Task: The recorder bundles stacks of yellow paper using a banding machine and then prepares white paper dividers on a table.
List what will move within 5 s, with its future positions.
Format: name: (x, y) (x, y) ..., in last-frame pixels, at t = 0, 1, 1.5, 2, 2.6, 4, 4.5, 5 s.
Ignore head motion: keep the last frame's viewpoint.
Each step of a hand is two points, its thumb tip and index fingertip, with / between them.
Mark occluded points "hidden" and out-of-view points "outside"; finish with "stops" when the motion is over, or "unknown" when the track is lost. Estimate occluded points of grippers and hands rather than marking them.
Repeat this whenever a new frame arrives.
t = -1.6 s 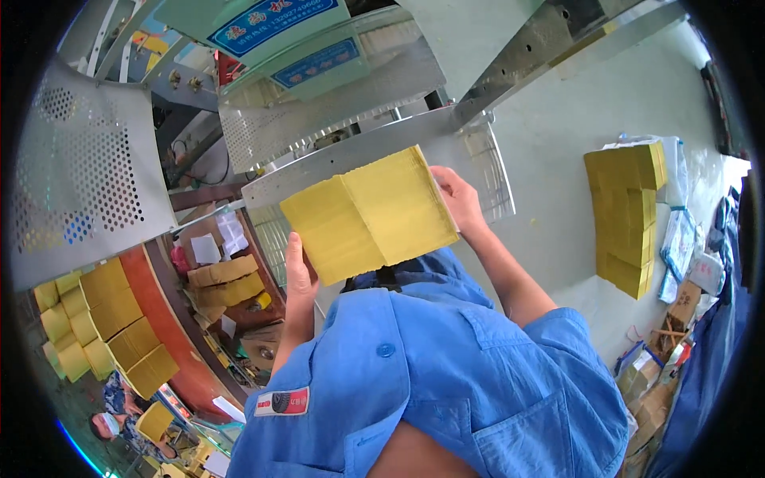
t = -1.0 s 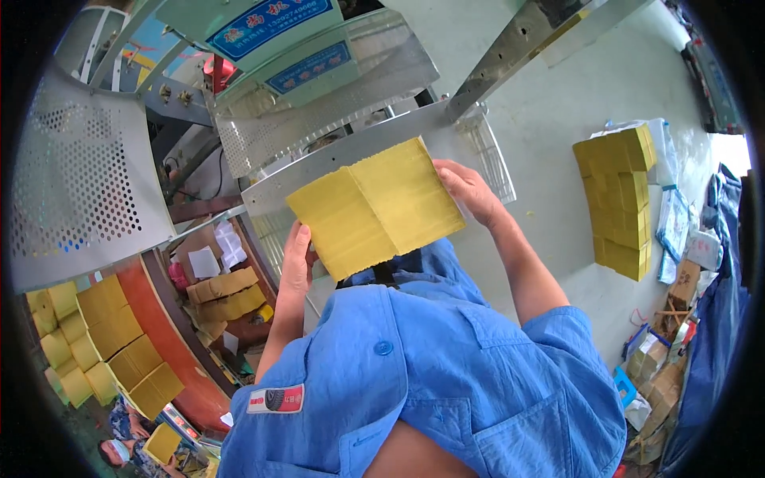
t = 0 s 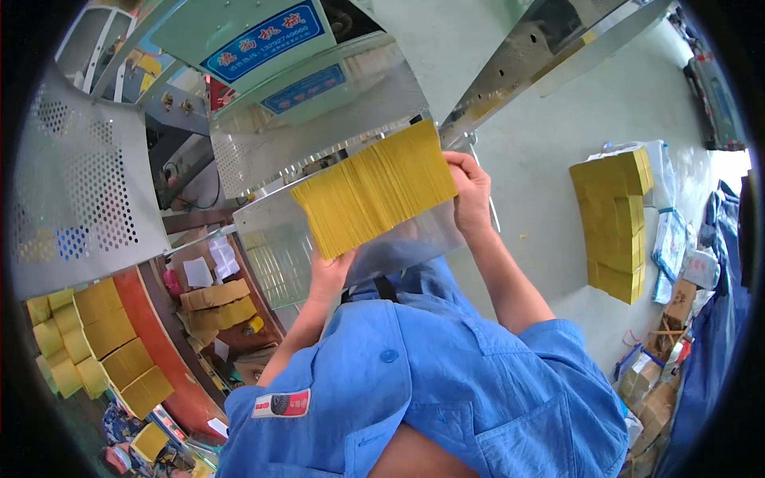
stack of yellow paper: (375, 190) (372, 179) (383, 171) (385, 168) (371, 212) (359, 153) (360, 152) (361, 144)
left hand: (354, 245)/(344, 227) (371, 225)/(365, 214) (371, 223)/(366, 212) (363, 225)/(349, 205) (311, 215)/(317, 219) (293, 158)/(314, 141) (309, 170)/(310, 150) (306, 157)/(317, 148)
right hand: (447, 167)/(439, 158) (353, 187)/(350, 111) (401, 185)/(390, 138) (443, 183)/(450, 149) (427, 183)/(427, 179) (432, 123)/(415, 114) (423, 125)/(406, 112) (421, 121)/(402, 110)

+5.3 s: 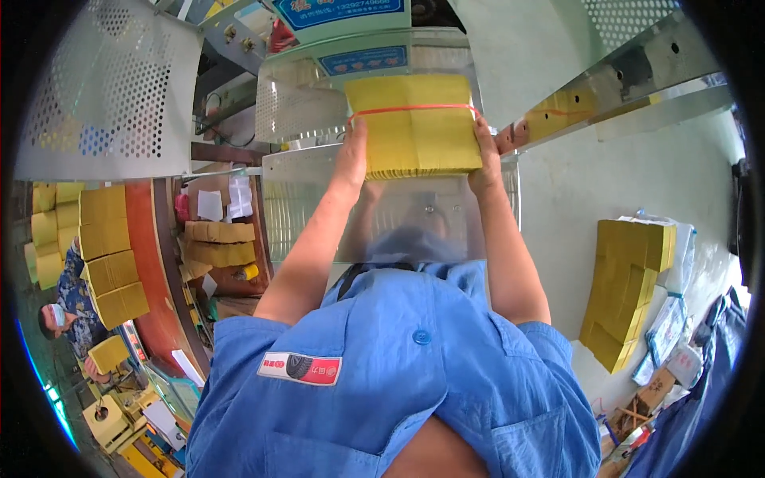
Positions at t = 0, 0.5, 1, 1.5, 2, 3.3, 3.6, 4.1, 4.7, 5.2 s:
stack of yellow paper: (414, 124) (422, 124) (383, 204) (375, 224) (384, 226) (382, 228) (383, 228) (393, 226) (408, 197) (423, 221)
left hand: (361, 119)/(369, 114) (370, 121)/(382, 117) (328, 219)/(342, 204) (312, 240)/(312, 226) (327, 240)/(324, 234) (325, 238)/(323, 235) (322, 235)/(323, 234) (335, 210)/(351, 209) (358, 201)/(361, 203) (355, 214)/(369, 209)
right hand: (480, 123)/(474, 110) (489, 125)/(466, 118) (454, 182)/(439, 169) (445, 205)/(441, 193) (449, 204)/(447, 200) (450, 217)/(449, 215) (452, 221)/(450, 216) (453, 225)/(451, 220) (473, 206)/(472, 206) (475, 216)/(475, 209)

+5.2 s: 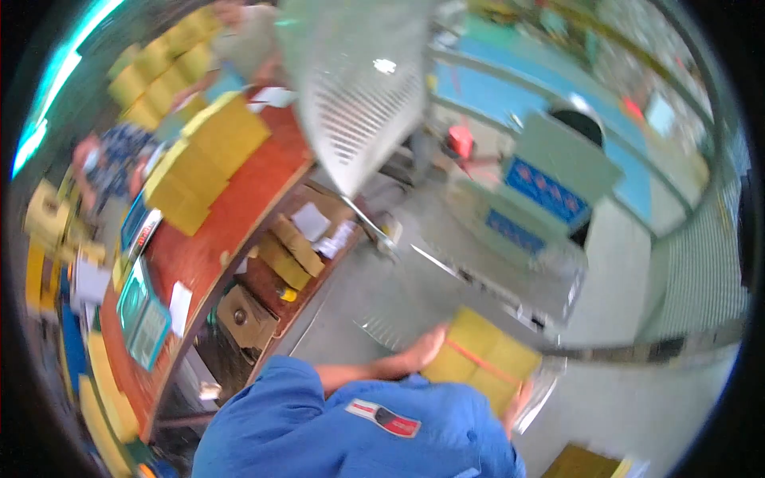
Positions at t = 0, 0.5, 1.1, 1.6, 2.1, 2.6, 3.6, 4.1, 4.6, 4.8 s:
stack of yellow paper: (480, 361) (469, 343) (478, 408) outside outside outside outside hidden hidden hidden
left hand: (440, 327)/(447, 329) (425, 281)/(433, 292) (492, 368)/(490, 371) outside outside outside outside outside outside outside/(421, 473)
right hand: (519, 376)/(519, 371) (523, 368)/(523, 359) (500, 437)/(500, 427) outside outside outside outside (558, 470)/(555, 465) (491, 451)/(485, 451) (470, 431)/(465, 433)

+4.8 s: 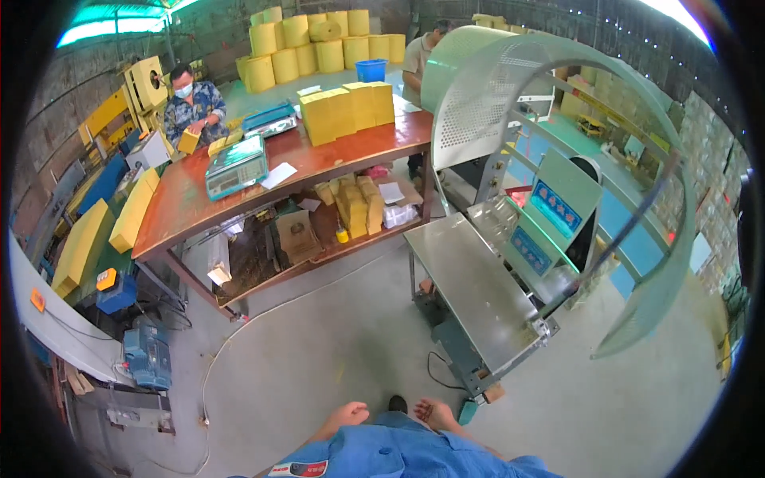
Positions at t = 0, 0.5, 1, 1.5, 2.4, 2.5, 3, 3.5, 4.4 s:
stack of white paper sheets: (277, 174) (277, 174) (277, 174) (289, 173) stops
left hand: (366, 414)/(363, 406) (309, 310)/(309, 309) (294, 181)/(290, 170) (301, 175)/(293, 161) (288, 181)/(287, 169) (289, 181)/(288, 168) (291, 182)/(288, 169) (298, 176)/(292, 159) (293, 184)/(290, 171)
right hand: (425, 399)/(419, 401) (371, 304)/(366, 308) (327, 244)/(321, 248) (304, 199)/(300, 205) (302, 182)/(297, 188) (305, 174)/(303, 179) (301, 171)/(298, 175) (306, 192)/(302, 196) (299, 170)/(300, 174)

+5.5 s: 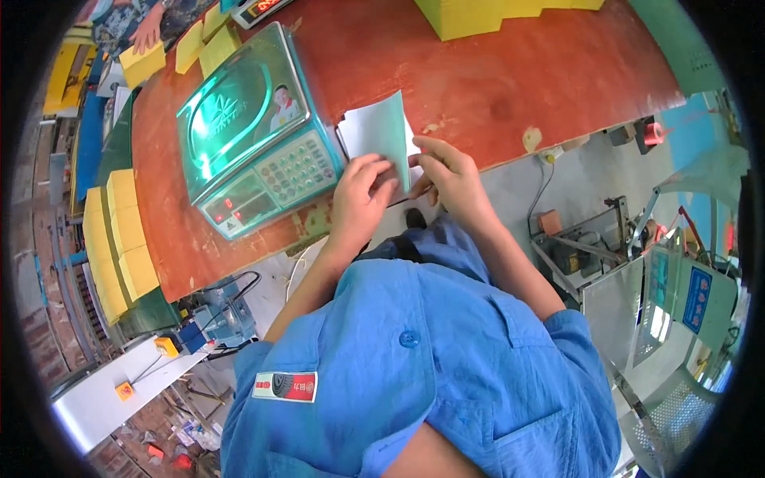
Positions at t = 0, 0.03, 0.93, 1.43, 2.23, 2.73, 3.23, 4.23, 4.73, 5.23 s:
left hand: (393, 183)/(387, 164) (393, 179)/(387, 163) (396, 172)/(392, 164) (387, 165)/(392, 159) (403, 170)/(393, 169) (390, 171)/(388, 175) (401, 166)/(395, 171) (399, 167)/(394, 170) (397, 167)/(394, 167) (408, 169)/(389, 161)
right hand: (426, 159)/(414, 147) (423, 157)/(412, 146) (415, 153)/(404, 148) (417, 148)/(407, 147) (414, 153)/(406, 148) (413, 158)/(415, 144) (411, 151)/(410, 153) (412, 154)/(414, 152) (409, 158)/(418, 158) (397, 150)/(408, 158)

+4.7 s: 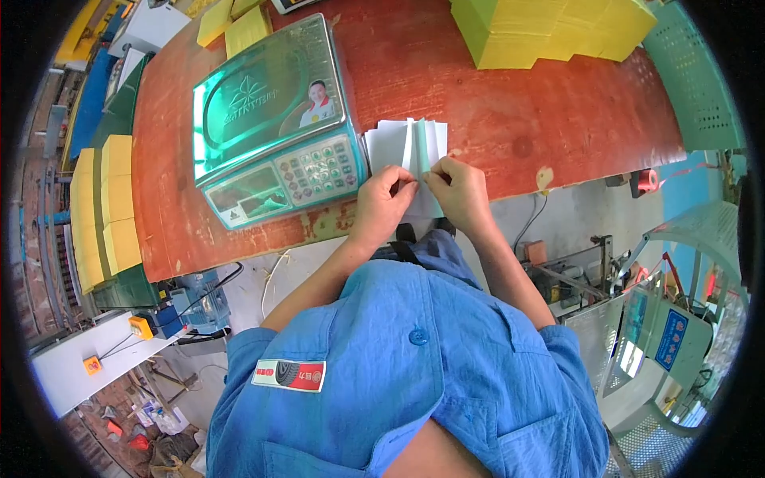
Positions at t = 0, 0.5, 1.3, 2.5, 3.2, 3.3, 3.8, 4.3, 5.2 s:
left hand: (414, 185)/(411, 184) (426, 189)/(408, 178) (416, 185)/(407, 178) (404, 180)/(408, 176) (407, 178)/(400, 144) (407, 175)/(407, 156) (419, 169)/(414, 170) (418, 169)/(415, 172) (413, 170)/(413, 173)

